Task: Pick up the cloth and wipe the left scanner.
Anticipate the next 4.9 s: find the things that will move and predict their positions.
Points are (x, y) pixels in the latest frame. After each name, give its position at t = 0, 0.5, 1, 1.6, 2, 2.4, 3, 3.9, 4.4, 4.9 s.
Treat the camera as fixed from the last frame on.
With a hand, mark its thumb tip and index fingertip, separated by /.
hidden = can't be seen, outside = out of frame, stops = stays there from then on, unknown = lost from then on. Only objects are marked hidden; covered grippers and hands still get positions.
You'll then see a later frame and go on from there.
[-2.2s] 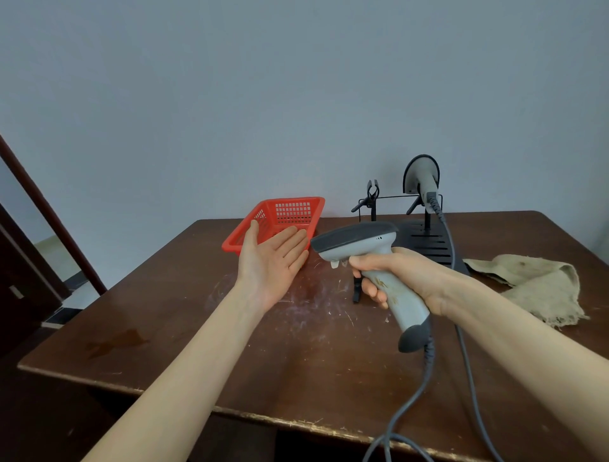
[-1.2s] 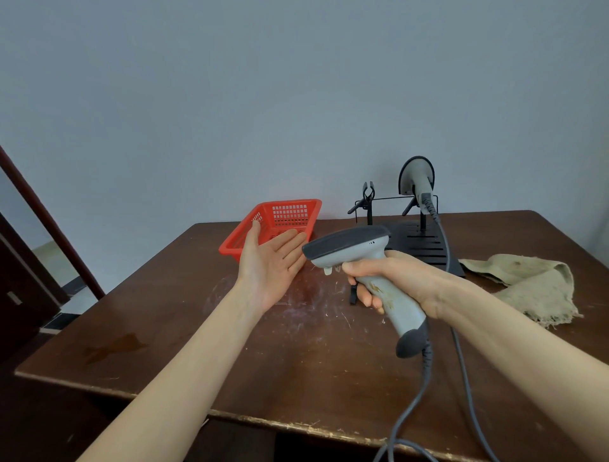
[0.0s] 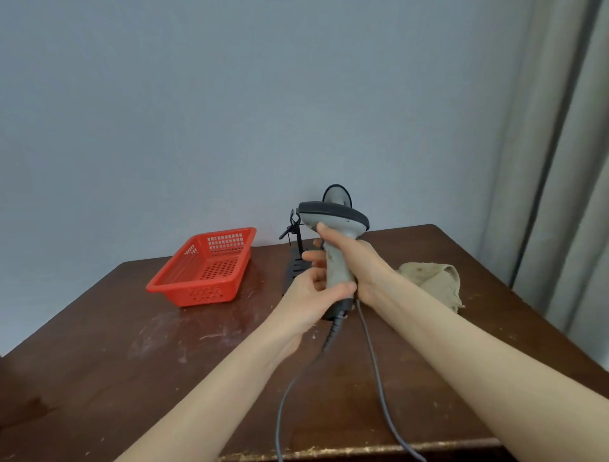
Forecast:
gray corded barcode scanner: (337, 250) (341, 232) (317, 236) (309, 242) (299, 251) (294, 249) (285, 256) (282, 257) (277, 257) (277, 255)
beige cloth: (435, 282) (425, 293) (407, 283) (415, 294) (413, 281) (354, 238) (277, 254) (267, 263) (276, 257) (288, 252)
left hand: (361, 283)/(347, 278) (355, 249)/(355, 256) (329, 252)/(330, 259) (320, 258)/(323, 267) (310, 262)/(315, 272) (305, 264)/(307, 271) (305, 286)/(303, 286) (299, 282)/(297, 272) (289, 280)/(289, 273) (293, 273)/(291, 266)
right hand: (311, 227)/(312, 245) (414, 260)/(428, 249) (420, 272)/(419, 264) (401, 282)/(421, 279) (405, 270)/(413, 269) (359, 226)/(349, 212) (289, 266)/(270, 270) (283, 270)/(264, 278) (287, 258)/(263, 263) (292, 248)/(267, 245)

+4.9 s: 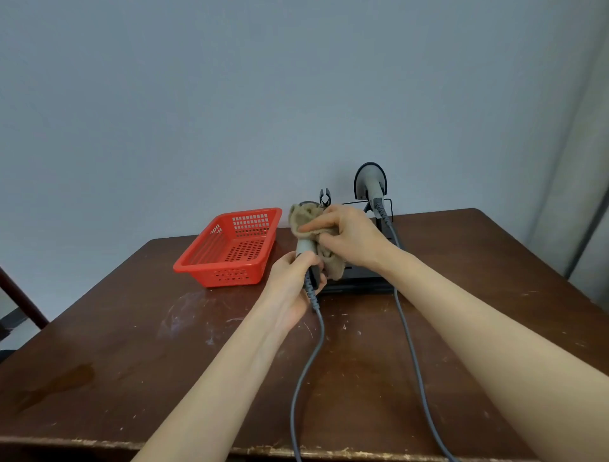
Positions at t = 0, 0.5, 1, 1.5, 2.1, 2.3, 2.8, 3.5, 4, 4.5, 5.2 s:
gray corded barcode scanner: (306, 241) (299, 238) (301, 233) (298, 234) (296, 234) (301, 237) (296, 240) (299, 241) (274, 236) (272, 235) (289, 240)
beige cloth: (319, 238) (330, 232) (322, 227) (314, 224) (298, 238) (316, 231) (309, 243) (319, 244) (325, 267) (303, 265) (310, 238)
left hand: (323, 261)/(322, 252) (312, 266)/(310, 257) (302, 243)/(304, 245) (292, 242)/(300, 245) (280, 243)/(296, 242) (289, 246)/(299, 249) (281, 247)/(298, 248) (284, 251)/(299, 256) (260, 243)/(279, 253) (263, 248)/(280, 251) (272, 242)/(287, 260)
right hand: (323, 233)/(296, 230) (330, 227)/(311, 216) (318, 222)/(310, 211) (313, 222)/(297, 215) (306, 248)/(279, 248) (314, 225)/(292, 216) (307, 242)/(284, 237) (314, 232)/(294, 224) (320, 243)/(315, 234) (292, 264)/(277, 258) (298, 224)/(282, 218)

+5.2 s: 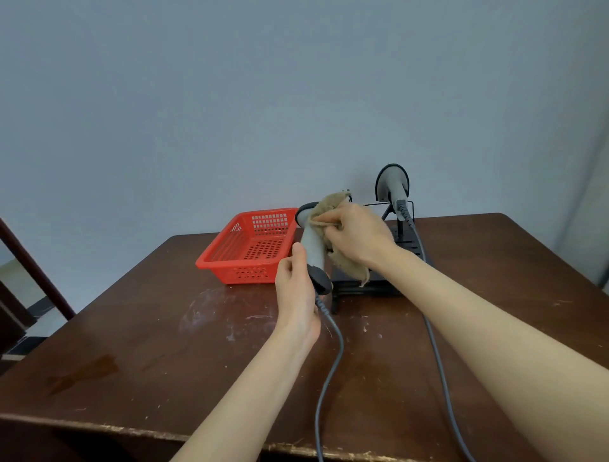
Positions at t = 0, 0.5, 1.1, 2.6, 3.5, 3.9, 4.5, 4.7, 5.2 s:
gray corded barcode scanner: (313, 239) (315, 241) (316, 239) (305, 222) (298, 223) (314, 217) (314, 237) (300, 241) (309, 245)
beige cloth: (334, 238) (318, 236) (335, 237) (330, 248) (344, 274) (334, 270) (339, 278) (338, 272) (302, 235)
left hand: (296, 241)/(310, 259) (305, 246)/(318, 253) (305, 247)/(317, 255) (289, 248)/(307, 250) (282, 253)/(302, 253) unknown
right hand: (322, 223)/(306, 217) (311, 234)/(294, 237) (318, 220)/(302, 218) (323, 241)/(313, 240) (338, 248)/(327, 243) (312, 227)/(305, 245) (300, 234)/(305, 248) (318, 245)/(322, 244) (303, 251)/(291, 252)

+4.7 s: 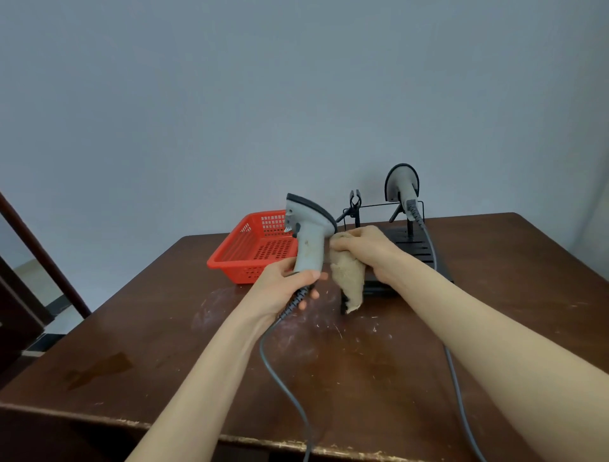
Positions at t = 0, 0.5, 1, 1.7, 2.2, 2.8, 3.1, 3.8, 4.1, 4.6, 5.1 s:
gray corded barcode scanner: (310, 241) (319, 245) (312, 242) (320, 248) (313, 251) (321, 256) (317, 252) (297, 246) (302, 246) (311, 244) (311, 245)
beige cloth: (347, 272) (312, 235) (321, 255) (323, 231) (327, 259) (335, 258) (331, 271) (365, 286) (328, 244) (327, 225) (339, 228)
left hand: (317, 275)/(318, 267) (329, 280)/(331, 271) (326, 275)/(328, 264) (329, 277)/(332, 267) (323, 281)/(328, 271) (329, 287)/(334, 277) (327, 285)/(331, 276) (307, 282)/(313, 266) (311, 281)/(315, 270) (324, 287)/(327, 266) (323, 291)/(325, 269)
right hand: (328, 245)/(331, 244) (313, 252)/(301, 253) (315, 260)/(302, 258) (315, 234)/(309, 233) (317, 256)/(305, 253) (323, 252)/(312, 247) (320, 270)/(306, 265) (346, 269)/(336, 270) (326, 233)/(311, 226) (323, 220)/(312, 218) (342, 225)/(328, 226)

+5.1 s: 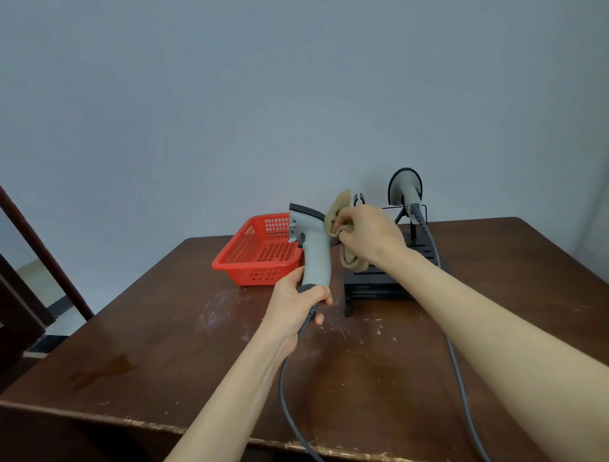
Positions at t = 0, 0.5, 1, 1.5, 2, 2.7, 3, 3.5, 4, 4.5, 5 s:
gray corded barcode scanner: (316, 248) (303, 238) (311, 245) (319, 250) (310, 232) (306, 243) (308, 246) (313, 248) (289, 231) (296, 238) (319, 254)
beige cloth: (344, 231) (355, 254) (336, 274) (338, 257) (338, 280) (326, 240) (322, 254) (313, 231) (349, 289) (349, 275) (363, 252)
left hand: (328, 293)/(330, 271) (314, 281)/(314, 259) (326, 290)/(328, 270) (328, 292)/(330, 273) (312, 254)/(333, 255) (294, 253)/(307, 259) (294, 251)/(312, 256) (297, 254)/(316, 259) (274, 256)/(303, 260) (269, 256)/(306, 266) (319, 265)/(329, 263)
right hand: (347, 228)/(333, 229) (354, 237)/(343, 235) (319, 256)/(299, 259) (330, 236)/(316, 235) (316, 233)/(309, 252) (323, 229)/(313, 215) (311, 241)/(295, 237) (313, 228)/(302, 229) (343, 272)/(331, 273) (335, 253)/(328, 258) (351, 223)/(351, 235)

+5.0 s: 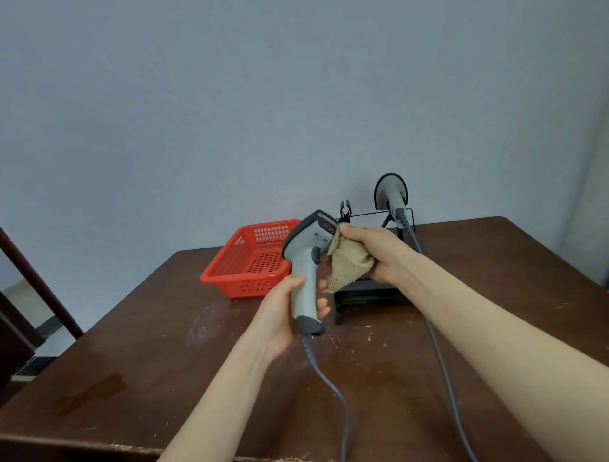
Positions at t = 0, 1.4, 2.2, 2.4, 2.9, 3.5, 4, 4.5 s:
gray corded barcode scanner: (305, 263) (303, 280) (307, 274) (312, 273) (326, 275) (327, 273) (304, 271) (317, 274)
beige cloth: (348, 259) (347, 287) (354, 285) (360, 285) (367, 282) (365, 283) (371, 290) (360, 292)
left hand: (306, 274)/(316, 271) (303, 265)/(319, 282) (305, 260)/(320, 275) (307, 259)/(327, 274) (319, 259)/(341, 274) (323, 259)/(342, 275) (301, 257)/(318, 273) (316, 260)/(331, 276)
right hand: (336, 231)/(336, 243) (318, 239)/(304, 235) (334, 235)/(317, 226) (339, 234)/(321, 228) (351, 227)/(340, 233) (352, 234)/(338, 238) (373, 246)/(372, 252) (340, 232)/(333, 230)

